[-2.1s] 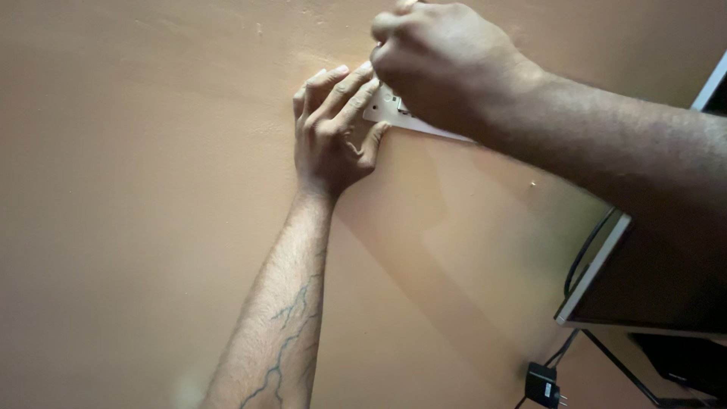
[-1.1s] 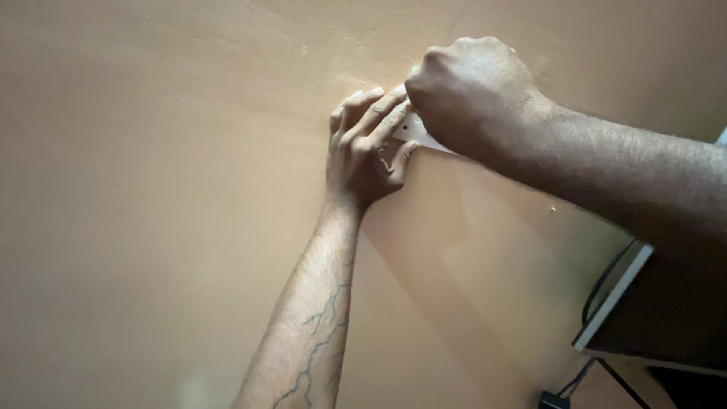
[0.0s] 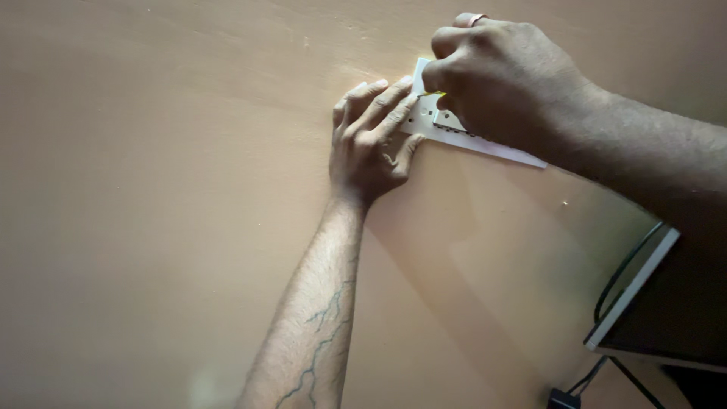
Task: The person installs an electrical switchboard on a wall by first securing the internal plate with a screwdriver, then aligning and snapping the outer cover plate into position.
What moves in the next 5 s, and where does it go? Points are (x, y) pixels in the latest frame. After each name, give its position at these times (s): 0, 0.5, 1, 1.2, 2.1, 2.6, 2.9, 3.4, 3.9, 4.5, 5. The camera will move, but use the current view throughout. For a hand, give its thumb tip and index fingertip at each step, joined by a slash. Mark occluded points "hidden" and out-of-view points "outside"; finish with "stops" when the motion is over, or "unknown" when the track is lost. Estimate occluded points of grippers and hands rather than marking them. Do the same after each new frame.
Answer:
right hand: (449, 87)/(448, 89) (442, 95)/(452, 97) (432, 94)/(432, 85) (452, 90)/(459, 94) (454, 94)/(458, 91) (441, 79)/(441, 70) (456, 98)/(461, 86) (442, 79)/(436, 64) (430, 87)/(441, 80) (455, 99)/(466, 96) (446, 88)/(441, 73)

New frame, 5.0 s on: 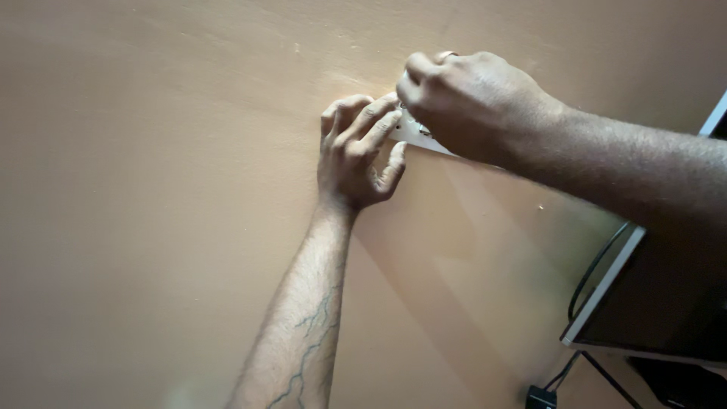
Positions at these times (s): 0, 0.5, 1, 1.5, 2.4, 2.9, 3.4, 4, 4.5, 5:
yellow tester screwdriver: hidden hidden hidden hidden hidden (415, 99) (411, 101) (428, 98) (443, 94) (434, 95)
left hand: (400, 148)/(397, 114) (394, 149)/(395, 116) (397, 149)/(398, 114) (394, 150)/(395, 117) (382, 156)/(389, 124) (379, 158)/(388, 127) (376, 162)/(385, 124) stops
right hand: (431, 101)/(426, 87) (427, 105)/(425, 94) (436, 104)/(446, 94) (420, 106)/(424, 99) (417, 109)/(449, 98) (411, 89)/(455, 79) (435, 109)/(443, 97) (426, 118)/(455, 103) (428, 114)/(448, 93) (427, 116)/(456, 107)

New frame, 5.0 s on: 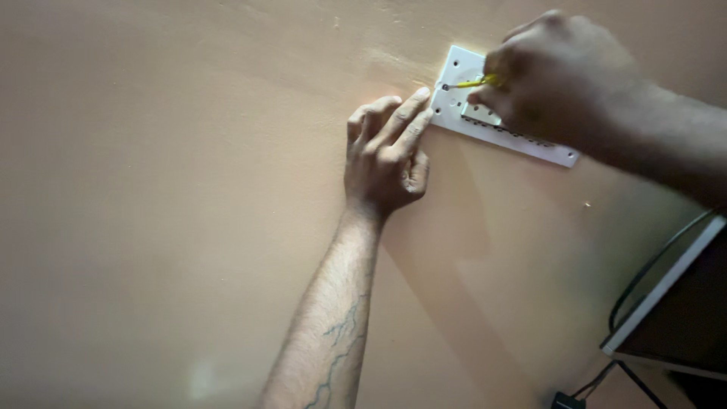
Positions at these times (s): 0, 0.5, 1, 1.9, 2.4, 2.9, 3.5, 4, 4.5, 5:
yellow tester screwdriver: (484, 81) hidden hidden hidden (463, 85) hidden hidden hidden hidden hidden
left hand: (410, 150)/(425, 110) (411, 149)/(427, 109) (412, 149)/(427, 109) (412, 148)/(427, 109) (414, 154)/(429, 113) (415, 150)/(428, 111) (415, 148)/(429, 111) (421, 125)/(430, 89) (444, 98)/(440, 85) (438, 102)/(433, 94)
right hand: (474, 104)/(507, 94) (466, 98)/(495, 89) (458, 90)/(486, 85) (482, 88)/(483, 59) (477, 72)/(481, 59) (469, 78)/(477, 66) (468, 88)/(503, 80) (472, 77)/(480, 68) (478, 93)/(486, 93) (472, 98)/(494, 96)

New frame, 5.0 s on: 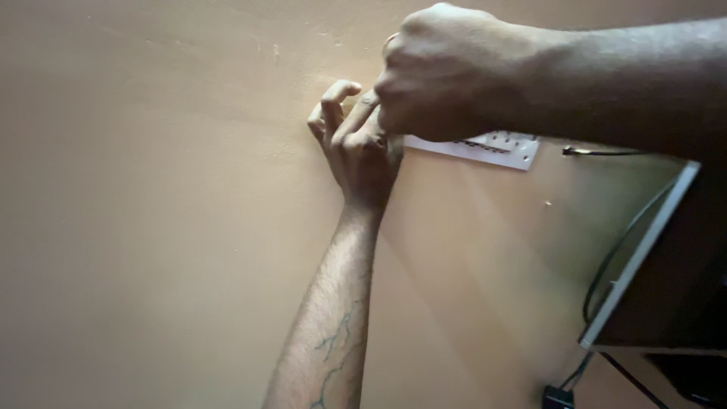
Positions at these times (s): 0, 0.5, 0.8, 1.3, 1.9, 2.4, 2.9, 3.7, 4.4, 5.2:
yellow tester screwdriver: hidden hidden hidden hidden hidden hidden (418, 296) hidden hidden (486, 171)
left hand: (399, 112)/(393, 105) (387, 115)/(389, 118) (388, 137)/(395, 100) (380, 135)/(380, 87) (401, 109)/(389, 91) (411, 106)/(405, 94) (403, 113)/(395, 75) (468, 153)/(440, 84) (445, 179)/(413, 110) (453, 192)/(444, 119)
right hand: (429, 106)/(449, 103) (428, 120)/(442, 104) (428, 106)/(437, 99) (413, 120)/(425, 108) (419, 111)/(426, 100) (420, 115)/(429, 106) (415, 281)/(446, 263) outside (412, 407)/(423, 406) (472, 169)/(489, 110)

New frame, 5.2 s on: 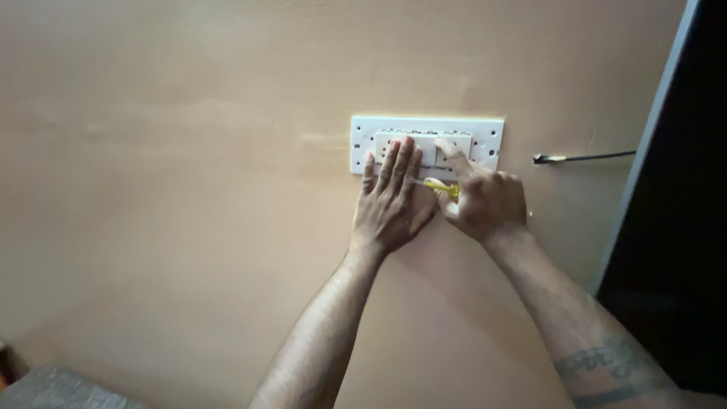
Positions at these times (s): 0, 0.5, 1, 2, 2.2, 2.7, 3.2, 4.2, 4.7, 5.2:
yellow tester screwdriver: (445, 189) (444, 197) (465, 243) (480, 163) (474, 165) (434, 164) (441, 167) (449, 163) (452, 171) (420, 158)
left hand: (435, 206)/(414, 148) (435, 193)/(420, 144) (430, 193)/(420, 149) (428, 192)/(420, 150) (427, 192)/(421, 150) (424, 192)/(415, 149) (428, 191)/(419, 148) (420, 191)/(421, 152) (426, 196)/(420, 152) (419, 212)/(423, 190)
right hand: (434, 188)/(441, 139) (430, 189)/(434, 141) (439, 238)/(462, 211) (462, 170)/(464, 158) (456, 168)/(459, 155) (438, 171)/(442, 164) (435, 171)/(441, 160) (433, 168)/(448, 150) (433, 174)/(451, 159) (405, 158)/(425, 148)

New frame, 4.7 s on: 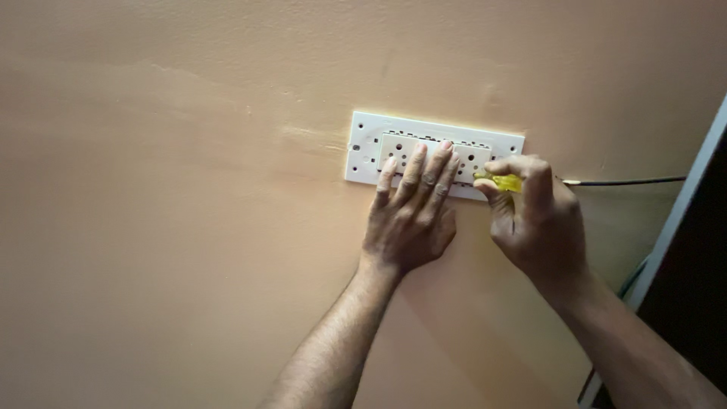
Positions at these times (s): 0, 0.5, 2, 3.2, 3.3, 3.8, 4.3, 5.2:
yellow tester screwdriver: (505, 182) (480, 162) (421, 163) (387, 163) (384, 189) (365, 380) (419, 383) outside
left hand: (450, 207)/(452, 154) (441, 225)/(447, 199) (436, 222)/(432, 192) (460, 207)/(465, 159) (448, 191)/(457, 148) (446, 210)/(448, 163) (424, 229)/(415, 175) outside
right hand: (477, 183)/(509, 167) (458, 160)/(489, 149) (410, 160)/(427, 153) (385, 156)/(391, 150) (378, 173)/(388, 166) (330, 368)/outside (409, 373)/(413, 360) outside

